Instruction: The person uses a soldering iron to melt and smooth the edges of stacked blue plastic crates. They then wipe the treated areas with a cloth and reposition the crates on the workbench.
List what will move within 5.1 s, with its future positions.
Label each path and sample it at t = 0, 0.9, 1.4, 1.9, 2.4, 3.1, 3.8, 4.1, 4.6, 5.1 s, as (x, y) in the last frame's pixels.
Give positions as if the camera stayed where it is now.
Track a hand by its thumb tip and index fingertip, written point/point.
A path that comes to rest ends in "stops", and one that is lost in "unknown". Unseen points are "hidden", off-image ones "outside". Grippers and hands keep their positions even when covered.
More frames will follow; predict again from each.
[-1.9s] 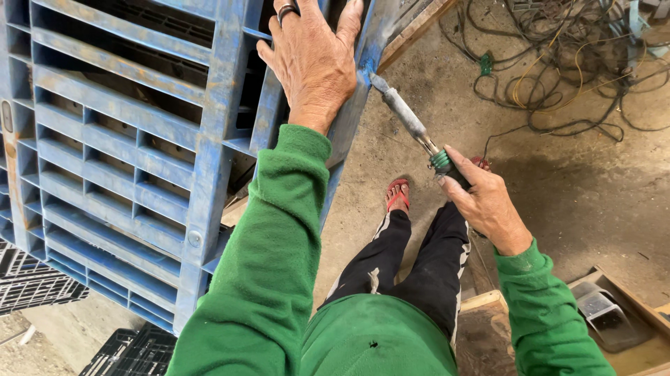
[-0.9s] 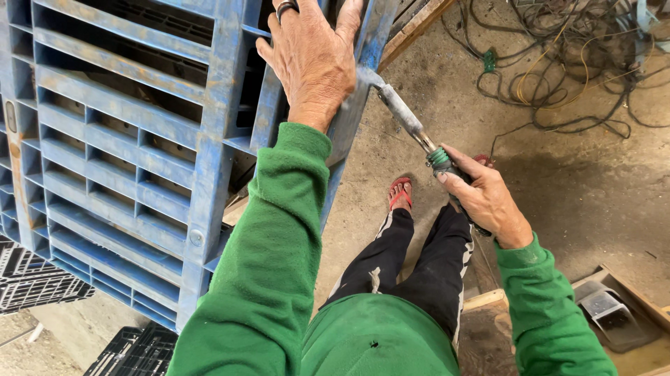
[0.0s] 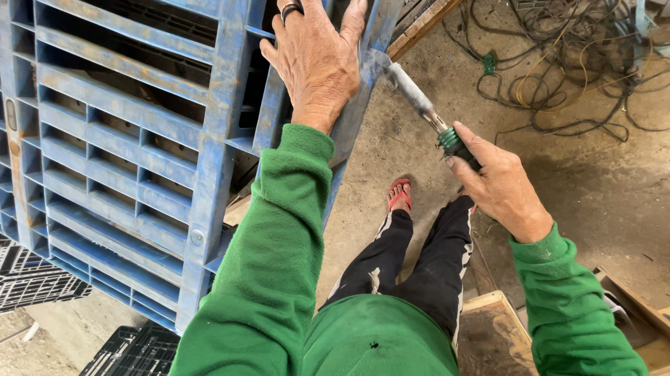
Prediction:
soldering iron with green handle: (434, 121) (401, 165) (403, 164) (403, 159) (396, 172) (398, 171) (409, 153) (423, 143) (408, 157) (416, 145)
right hand: (451, 162)/(458, 122) (410, 208)/(411, 182) (407, 202)/(410, 175) (407, 196)/(410, 171) (411, 203)/(396, 182) (408, 202)/(402, 179) (419, 192)/(419, 164) (429, 184)/(438, 153) (415, 194)/(421, 167) (423, 182)/(431, 152)

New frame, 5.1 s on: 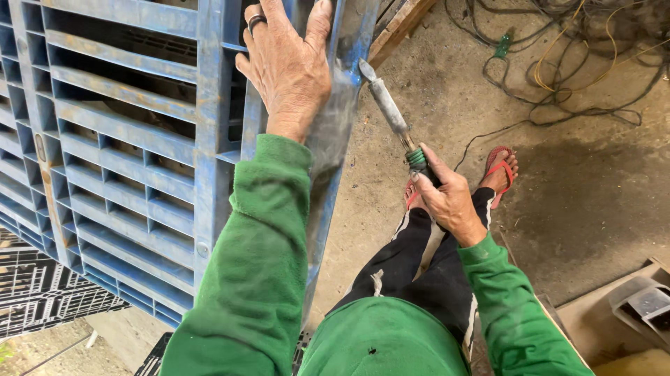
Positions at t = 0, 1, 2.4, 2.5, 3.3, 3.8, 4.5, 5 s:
soldering iron with green handle: (406, 140) (414, 122) (407, 113) (412, 120) (394, 166) stops
right hand: (416, 178)/(423, 147) (436, 161)/(435, 124) (438, 155)/(432, 113) (437, 161)/(432, 120) (400, 204)/(403, 178) (397, 205)/(399, 179) (410, 194)/(394, 191) (411, 194)/(396, 200)

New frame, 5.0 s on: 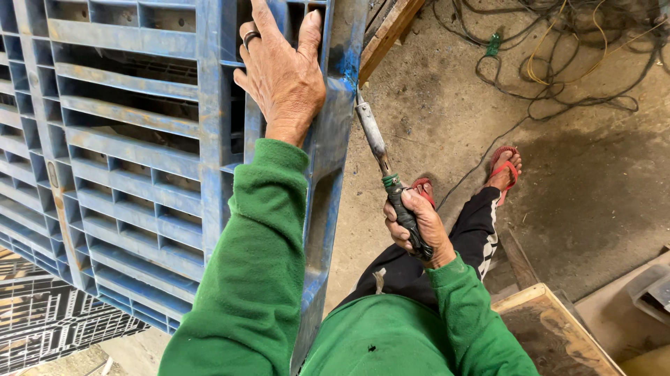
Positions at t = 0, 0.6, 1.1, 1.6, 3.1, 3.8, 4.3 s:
soldering iron with green handle: (385, 167) (390, 164) (397, 153) (401, 148) (408, 102) (406, 115) (420, 129)
left hand: (314, 20)/outside (311, 20)/outside (312, 19)/outside (311, 21)/outside (311, 31)/(248, 10) (308, 37)/(245, 20) (308, 41)/(247, 26)
right hand: (408, 192)/(394, 199) (402, 195)/(397, 171) (409, 187)/(406, 161) (417, 185)/(416, 154) (437, 133)/(426, 96) (434, 146)/(425, 111) (443, 158)/(437, 125)

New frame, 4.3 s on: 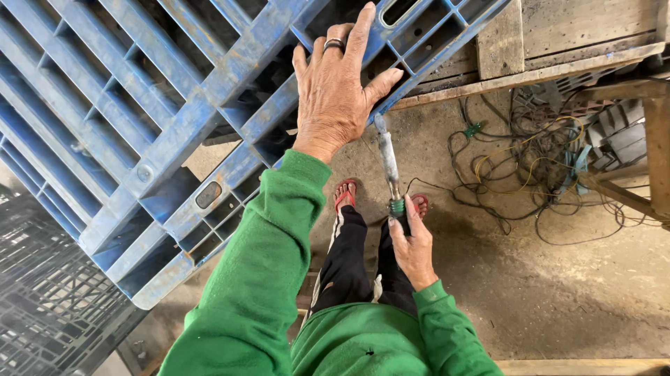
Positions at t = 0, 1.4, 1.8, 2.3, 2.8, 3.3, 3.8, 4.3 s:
soldering iron with green handle: (395, 188) outside outside outside outside outside (452, 113) (405, 97)
small grey cloth: hidden outside outside outside outside (531, 123) (377, 213) (378, 169)
left hand: (401, 77)/(368, 8) (502, 204)/(515, 191) outside outside outside (533, 150)/(519, 99) (376, 219)/(369, 211) (366, 190)/(369, 182)
right hand: (395, 221)/(408, 196) (668, 147)/outside outside outside outside (588, 141)/(609, 117) (442, 162)/(455, 144) (418, 157)/(431, 134)

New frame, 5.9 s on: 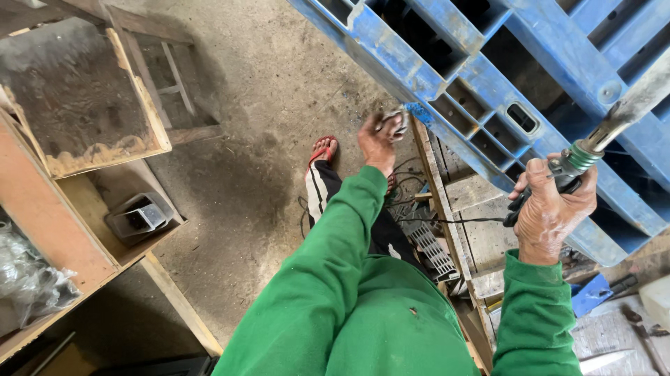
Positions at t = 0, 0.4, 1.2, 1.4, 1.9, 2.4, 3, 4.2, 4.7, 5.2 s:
soldering iron with green handle: (600, 138) (595, 141) (593, 146) (592, 141) (595, 129) (453, 280) (388, 228) (414, 222) (378, 218) (373, 214)
small grey cloth: (394, 122) (408, 123) (425, 111) (422, 112) (427, 147) (516, 143) (508, 149) (521, 140) (524, 203) (535, 234)
left hand: (391, 118)/(389, 111) (412, 113)/(413, 115) (423, 110)/(421, 107) (423, 108)/(422, 103) (429, 154)/(429, 145) (521, 143)/(526, 136) (513, 152)/(519, 139) (523, 145)/(524, 133) (523, 207)/(534, 201) (535, 235)/(547, 227)
right hand: (536, 160)/(555, 159) (533, 158)/(553, 159) (537, 156)/(560, 160) (533, 155)/(556, 157) (530, 154)/(546, 156) (419, 278)/(421, 277) (367, 247)/(377, 238) (395, 244)/(409, 236) (357, 234)/(371, 230) (352, 223)/(363, 217)

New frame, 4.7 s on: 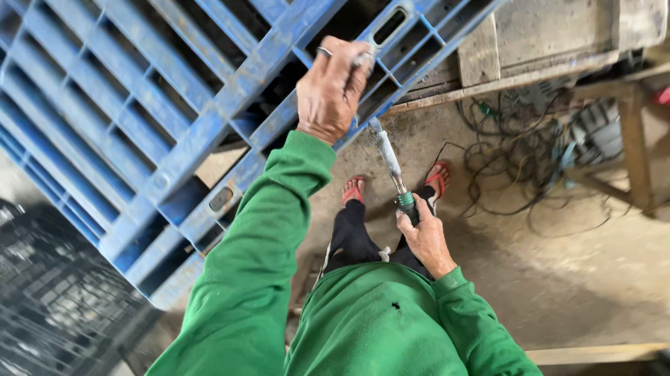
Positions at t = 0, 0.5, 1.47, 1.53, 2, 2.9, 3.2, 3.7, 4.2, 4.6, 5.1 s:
soldering iron with green handle: (399, 183) (396, 185) (407, 179) (408, 171) (408, 169) (405, 173) (418, 164) (388, 185) (376, 188) (375, 185) (384, 183)
small grey cloth: (362, 61) (444, 25) (445, 31) (443, 31) (449, 23) (446, 25) (442, 22) stops
left hand: (369, 60)/(363, 48) (443, 27)/(435, 9) (446, 25)/(435, 17) (446, 25)/(433, 19) (450, 20)/(439, 10) (452, 19)/(442, 7) (448, 13)/(433, 12) (450, 17)/(432, 18) (455, 21)/(438, 25) stops
right hand: (401, 213)/(411, 194) (390, 212)/(396, 195) (404, 206)/(412, 187) (404, 206)/(412, 188) (406, 199)/(414, 181) (402, 199)/(410, 182) (419, 199)/(430, 179) (379, 212)/(383, 199) (368, 215)/(369, 200) (366, 212)/(370, 195) (374, 211)/(379, 194)

